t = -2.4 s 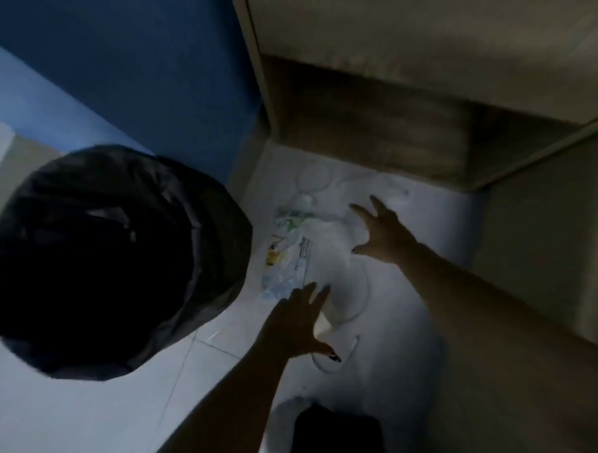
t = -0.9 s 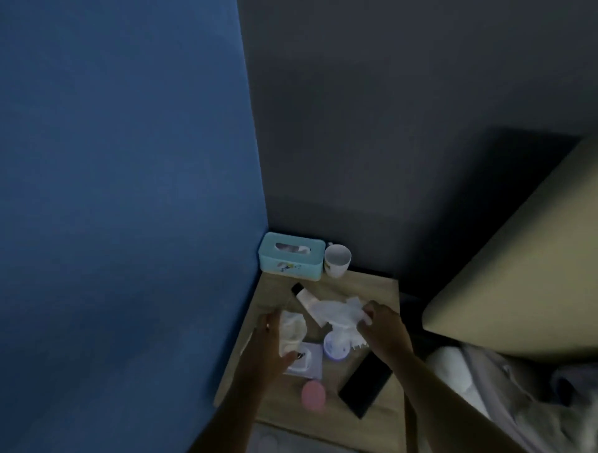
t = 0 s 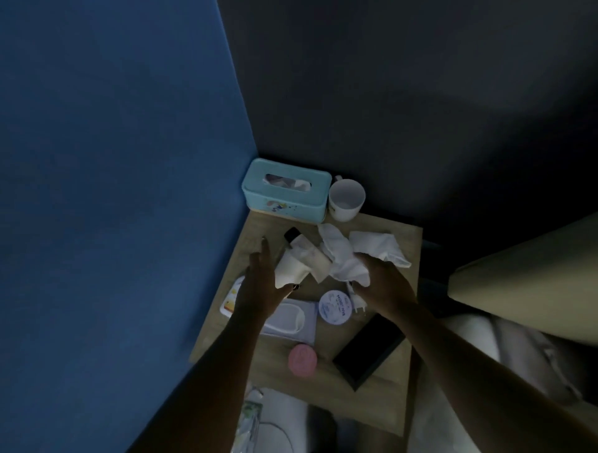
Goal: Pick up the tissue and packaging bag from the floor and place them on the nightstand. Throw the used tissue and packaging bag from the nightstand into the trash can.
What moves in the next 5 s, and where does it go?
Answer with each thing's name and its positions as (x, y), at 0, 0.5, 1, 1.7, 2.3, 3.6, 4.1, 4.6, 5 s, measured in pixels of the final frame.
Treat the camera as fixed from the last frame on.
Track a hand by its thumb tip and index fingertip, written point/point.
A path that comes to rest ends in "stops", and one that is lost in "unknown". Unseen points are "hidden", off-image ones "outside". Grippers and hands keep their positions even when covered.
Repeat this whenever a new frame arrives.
white paper cup: (291, 269) (285, 282) stops
scissors packaging bag: (247, 425) (247, 425) (247, 425) (239, 452) outside (258, 316) (266, 342) (267, 349) (259, 344)
white charging cable: (280, 432) (280, 432) (280, 432) outside outside (355, 295) (323, 299) (370, 307) (365, 306)
left hand: (296, 287)/(262, 237) (207, 434)/(192, 394) outside/(231, 427) outside outside (255, 314)/(247, 309) (247, 329)/(238, 329) (240, 305)/(239, 310) (287, 366)/(266, 349)
right hand: (349, 282)/(356, 251) (272, 443)/(283, 405) outside/(291, 446) outside outside (375, 257)/(372, 259) (348, 282)/(357, 252) (346, 262)/(351, 246) (353, 288)/(355, 270)

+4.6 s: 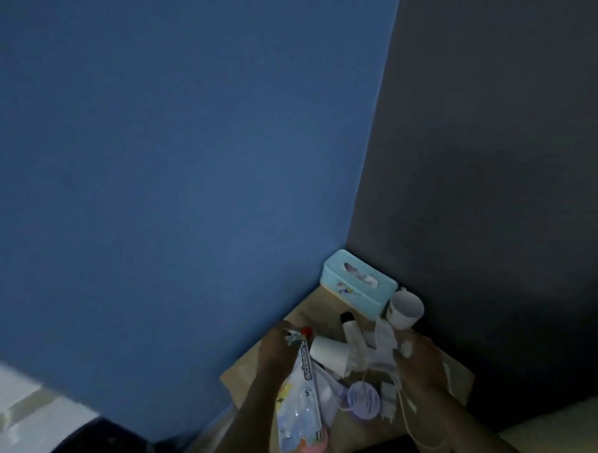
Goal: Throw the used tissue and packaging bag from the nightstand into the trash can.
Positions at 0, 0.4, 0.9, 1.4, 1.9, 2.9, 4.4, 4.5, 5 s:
white paper cup: (331, 355) (331, 355) (331, 355) (340, 346) (338, 322) outside hidden hidden hidden
crumpled white tissue: (383, 346) (383, 346) (383, 346) (385, 337) (367, 316) outside outside stops
scissors packaging bag: (299, 397) (292, 387) stops
white charging cable: (404, 411) (404, 429) (413, 417) stops
left hand: (302, 338)/(298, 343) (316, 414)/(303, 390) (327, 383)/(328, 347) (345, 365)/(346, 327) (346, 339)/(324, 301) outside outside outside (324, 427)/(264, 395)
right hand: (393, 352)/(401, 342) (392, 385)/(398, 369) (402, 353)/(424, 330) (391, 344)/(399, 333) (383, 310)/(380, 303) outside outside outside (374, 395)/(378, 380)

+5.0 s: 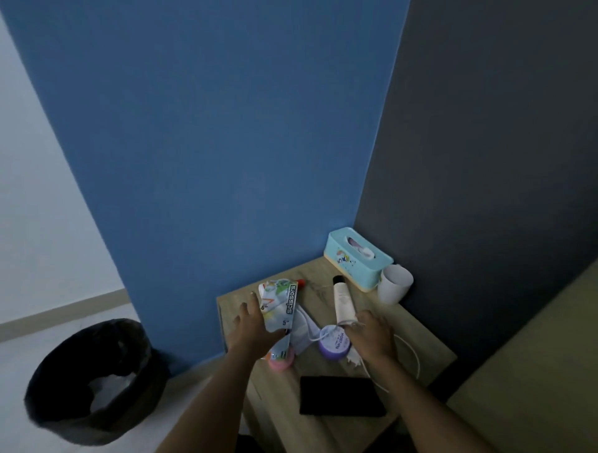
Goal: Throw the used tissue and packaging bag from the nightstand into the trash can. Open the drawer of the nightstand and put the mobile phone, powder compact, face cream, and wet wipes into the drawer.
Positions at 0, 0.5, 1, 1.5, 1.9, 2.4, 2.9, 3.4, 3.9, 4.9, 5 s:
scissors packaging bag: (279, 311) (281, 307) (261, 295) (110, 366) (37, 385) (75, 354) (122, 391) stops
left hand: (291, 328)/(250, 293) (302, 329)/(267, 294) (278, 314)/(245, 278) (124, 383)/(88, 368) (46, 396)/(13, 397) (78, 351)/(81, 366) (100, 368)/(79, 378) (114, 354)/(105, 350) (255, 373)/(238, 349) (264, 380)/(238, 356) (261, 378)/(235, 353)
right hand: (344, 328)/(353, 323) (340, 319)/(352, 317) (329, 302)/(344, 296) (224, 340)/(240, 333) (125, 366)/(139, 360) (130, 375)/(140, 380) (135, 381)/(147, 385) (174, 333)/(179, 340) (321, 370)/(323, 365) (326, 381)/(326, 373) (326, 377)/(327, 369)

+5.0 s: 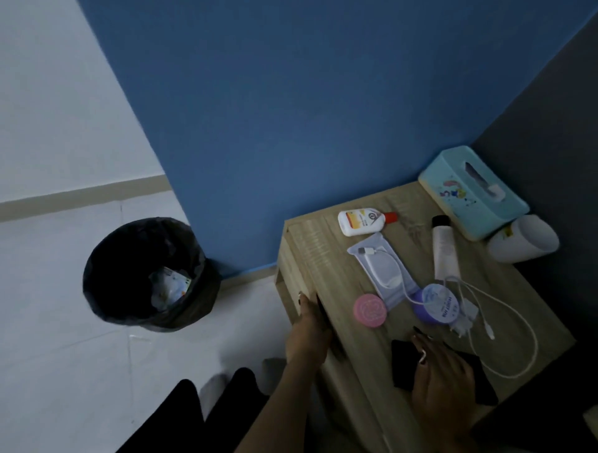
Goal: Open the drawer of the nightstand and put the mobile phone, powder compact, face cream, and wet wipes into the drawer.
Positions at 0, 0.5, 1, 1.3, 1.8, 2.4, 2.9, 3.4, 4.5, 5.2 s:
black mobile phone: (443, 373) (443, 373) (443, 373) (443, 373) (430, 367) (428, 367) (275, 334) (239, 299) (249, 332) (249, 332)
round pink powder compact: (370, 310) (370, 310) (370, 310) (370, 310) (370, 310) (370, 310) (370, 310) (370, 310) (364, 313) (268, 289)
wooden nightstand drawer: (332, 350) (310, 378) (306, 387) (302, 391) (300, 379) stops
left hand: (331, 327)/(298, 292) (282, 353)/(240, 307) (260, 369)/(221, 317) (252, 372)/(214, 320) (246, 336)/(206, 299) (239, 317)/(226, 287) (225, 294)/(203, 270) (220, 290)/(198, 269) (222, 291)/(198, 271) (223, 294)/(200, 274)
right hand: (427, 357)/(419, 339) (393, 353)/(406, 343) (396, 354)/(413, 333) (397, 354)/(414, 335) (407, 391)/(418, 335) (415, 377)/(415, 343) (259, 304)/(265, 295) (236, 286)/(244, 278) (348, 324)/(371, 296) (259, 300)/(271, 269)

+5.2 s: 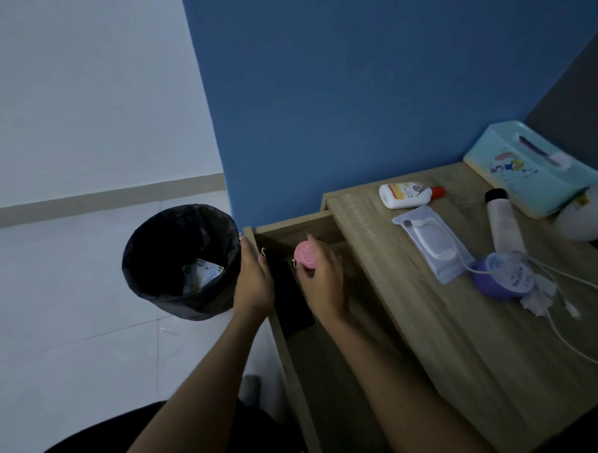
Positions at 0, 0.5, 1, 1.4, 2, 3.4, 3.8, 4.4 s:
round pink powder compact: (306, 254) (296, 260) stops
purple face cream jar: (503, 276) (503, 276) (503, 276) (494, 272) (492, 273) (306, 284) stops
lavender wet wipes pack: (434, 243) (434, 243) (434, 243) (434, 243) (434, 243) (434, 243) (434, 243) (417, 233)
right hand: (297, 265)/(310, 235) (294, 268)/(297, 254) (336, 237)/(334, 223) (492, 283)/(508, 267) (472, 280)/(536, 247) (295, 298)/(313, 270) (353, 207)/(350, 194) (398, 240)/(424, 218)

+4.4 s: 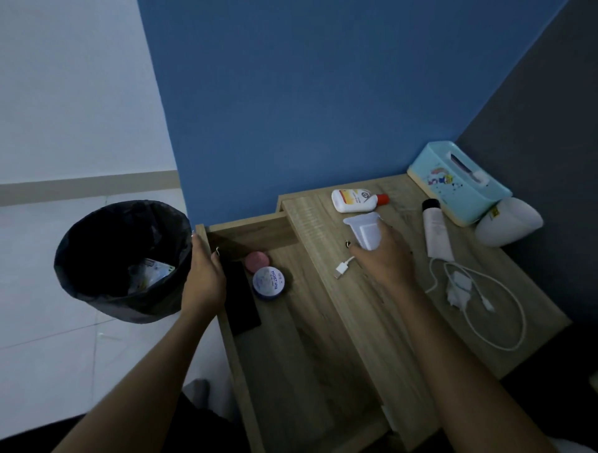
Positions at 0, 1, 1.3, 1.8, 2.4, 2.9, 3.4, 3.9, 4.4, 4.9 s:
lavender wet wipes pack: (368, 235) (265, 326) (259, 353) (254, 365) (251, 363) (256, 364) (296, 371) (296, 371) (296, 371) hidden
wooden nightstand drawer: (299, 336) (299, 336) (299, 336) (299, 336) (299, 336) (299, 336) (299, 336) (299, 336) (301, 343) (322, 326)
left hand: (216, 249)/(193, 230) (216, 249)/(194, 229) (216, 249)/(193, 230) (214, 252)/(192, 232) (213, 253)/(190, 233) (215, 253)/(192, 234) (214, 256)/(190, 236) (214, 254)/(189, 234) (242, 245)/(231, 245) (297, 218)/(277, 224)
right hand: (351, 242)/(375, 222) (247, 338)/(278, 282) (250, 364)/(276, 321) (244, 356)/(270, 324) (241, 349)/(267, 315) (244, 340)/(262, 318) (364, 291)/(362, 271) (356, 297)/(357, 275) stops

